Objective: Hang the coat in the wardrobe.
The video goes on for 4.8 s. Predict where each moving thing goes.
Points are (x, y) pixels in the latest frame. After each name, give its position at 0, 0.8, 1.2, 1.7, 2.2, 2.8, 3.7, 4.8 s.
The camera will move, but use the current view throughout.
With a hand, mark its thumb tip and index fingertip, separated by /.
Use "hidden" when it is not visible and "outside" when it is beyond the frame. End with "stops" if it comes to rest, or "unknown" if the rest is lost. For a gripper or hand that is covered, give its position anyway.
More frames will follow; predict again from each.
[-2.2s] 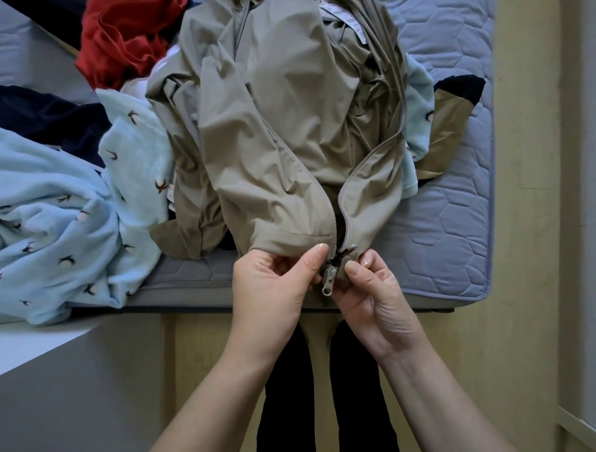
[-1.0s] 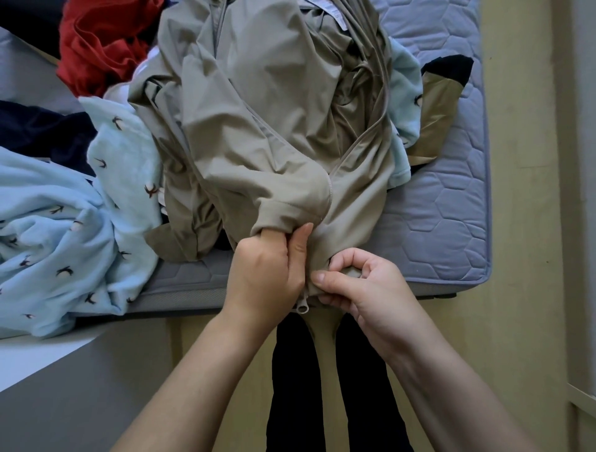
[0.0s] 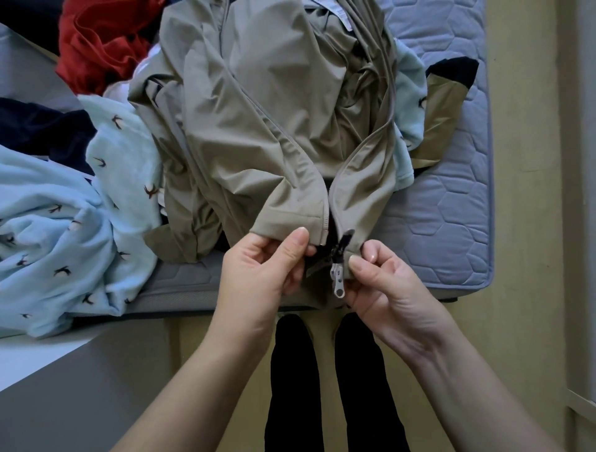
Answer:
khaki zip-up coat: (275, 130) (281, 135) (283, 138) (283, 148) (279, 143) (272, 145) (259, 112) (277, 123)
left hand: (306, 235)/(314, 241) (329, 243)/(328, 231) (333, 246)/(334, 248) (333, 269)/(335, 281) (326, 266)/(326, 289) (308, 270)/(299, 294) (324, 218)/(310, 233) (281, 194)/(270, 197)
right hand: (347, 266)/(373, 263) (357, 268)/(385, 272) (363, 265)/(389, 270) (367, 272)/(396, 284) (355, 272)/(377, 276) (326, 264)/(331, 267) (336, 148)/(342, 151) (328, 98)/(338, 106)

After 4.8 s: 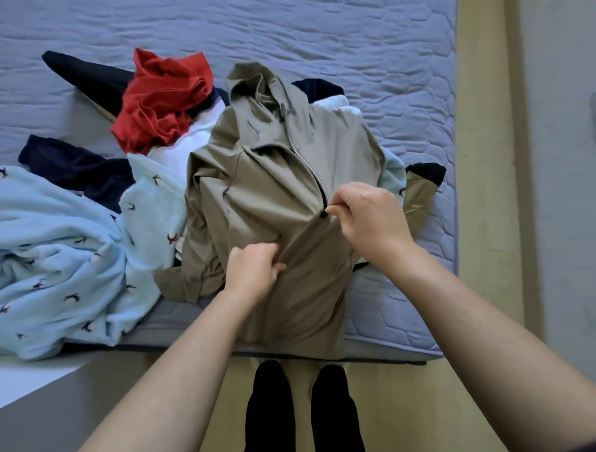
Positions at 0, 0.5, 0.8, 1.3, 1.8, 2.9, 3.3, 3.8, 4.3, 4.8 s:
khaki zip-up coat: (289, 210) (283, 215) (277, 218) (279, 227) (278, 230) hidden hidden hidden hidden hidden
left hand: (283, 259)/(274, 260) (286, 260)/(277, 263) (264, 256)/(257, 256) (293, 162)/(290, 178) (279, 183)/(278, 176) unknown
right hand: (328, 205)/(334, 210) (327, 205)/(333, 210) (319, 212)/(326, 218) (311, 209)/(316, 214) (293, 172)/(306, 173) unknown

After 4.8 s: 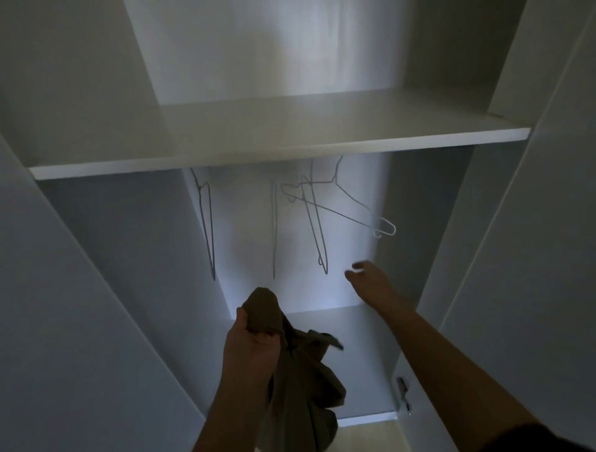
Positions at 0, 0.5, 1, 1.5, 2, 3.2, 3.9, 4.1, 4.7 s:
khaki zip-up coat: (296, 373) (291, 321) (262, 333) (230, 348) (250, 336) (272, 392) (250, 422) (242, 426) (229, 403)
white wire hanger: (340, 203) (340, 203) (340, 203) (340, 203) (332, 197) (382, 322) (327, 272) (304, 260) (273, 371)
pair of grey wire hangers: (315, 224) (310, 215) (242, 230) (239, 219) stops
left hand: (242, 312)/(265, 303) (241, 277)/(254, 272) (209, 280)/(228, 272) (182, 285)/(201, 275) (188, 291)/(205, 282) (225, 307)/(247, 302) (216, 293)/(242, 296) (211, 288)/(233, 294) (170, 257)/(183, 260)
right hand: (346, 271)/(352, 268) (315, 245)/(314, 228) (267, 253)/(263, 231) (259, 234)/(260, 223) (355, 211)/(360, 198) (384, 321)/(387, 334) (359, 282)/(329, 299) (331, 272)/(299, 291) (290, 367)/(271, 403)

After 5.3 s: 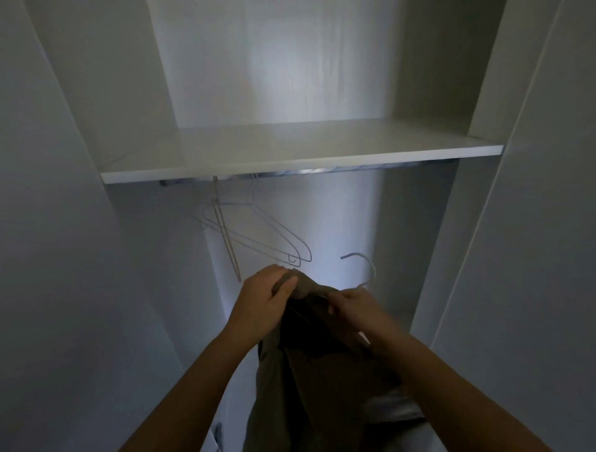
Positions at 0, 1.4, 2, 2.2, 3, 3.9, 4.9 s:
khaki zip-up coat: (326, 377) (382, 318) (422, 311) (430, 307) (393, 297) (388, 289) (356, 255)
white wire hanger: (359, 312) (439, 238) (450, 237) (448, 238) (399, 222) (402, 242) (368, 203)
left hand: (293, 275)/(300, 284) (301, 229)/(308, 218) (375, 218)/(378, 222) (384, 216)/(383, 219) (364, 214)/(355, 225) (360, 243)/(355, 247) (324, 212)/(325, 213)
right hand: (328, 292)/(328, 312) (426, 221)/(422, 232) (428, 218)/(427, 233) (425, 221)/(428, 237) (456, 224)/(455, 238) (400, 229)/(401, 243) (370, 195)/(371, 200)

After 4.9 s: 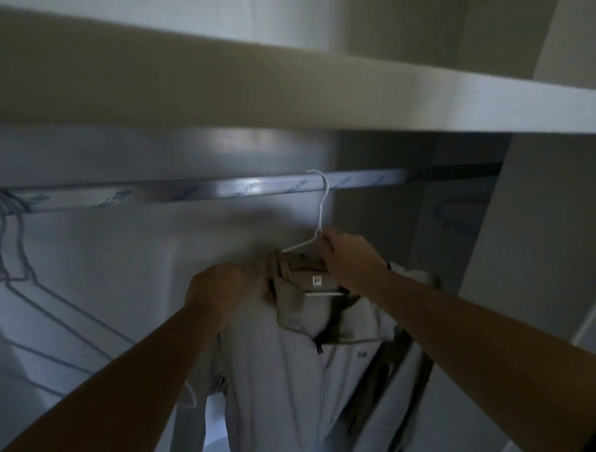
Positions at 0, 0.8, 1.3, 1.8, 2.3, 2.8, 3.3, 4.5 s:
khaki zip-up coat: (303, 368) (316, 378) (317, 365) (318, 376) (339, 375) (314, 362) (334, 392) (247, 400)
white wire hanger: (318, 253) (318, 253) (318, 253) (318, 253) (315, 251) (306, 253) (331, 254) (296, 249)
pair of grey wire hangers: (51, 326) (51, 326) (51, 326) (51, 326) (51, 326) (51, 326) (51, 326) (70, 366)
left hand: (233, 274)/(237, 274) (231, 288)/(239, 273) (303, 406)/(292, 392) (304, 405)/(297, 413) (321, 314)/(317, 298) (314, 300)/(314, 300) (242, 350)/(248, 336) outside
right hand: (320, 239)/(322, 248) (324, 348)/(316, 356) (325, 378)/(325, 389) (332, 322)/(327, 329) (403, 295)/(401, 276) (344, 327)/(341, 321) (367, 319)/(370, 325) (43, 370)/(6, 423)

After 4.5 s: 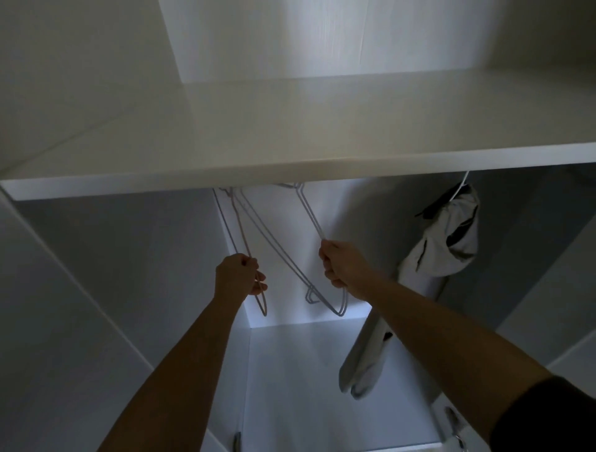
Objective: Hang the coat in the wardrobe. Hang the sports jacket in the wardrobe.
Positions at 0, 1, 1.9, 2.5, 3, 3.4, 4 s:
pair of grey wire hangers: (298, 247) (243, 254) hidden hidden hidden hidden hidden
tan wire hanger: (244, 247) (205, 247) hidden hidden hidden hidden hidden
left hand: (253, 261)/(257, 268) (197, 289)/(195, 278) unknown
right hand: (322, 243)/(324, 258) (239, 285)/(238, 289) unknown

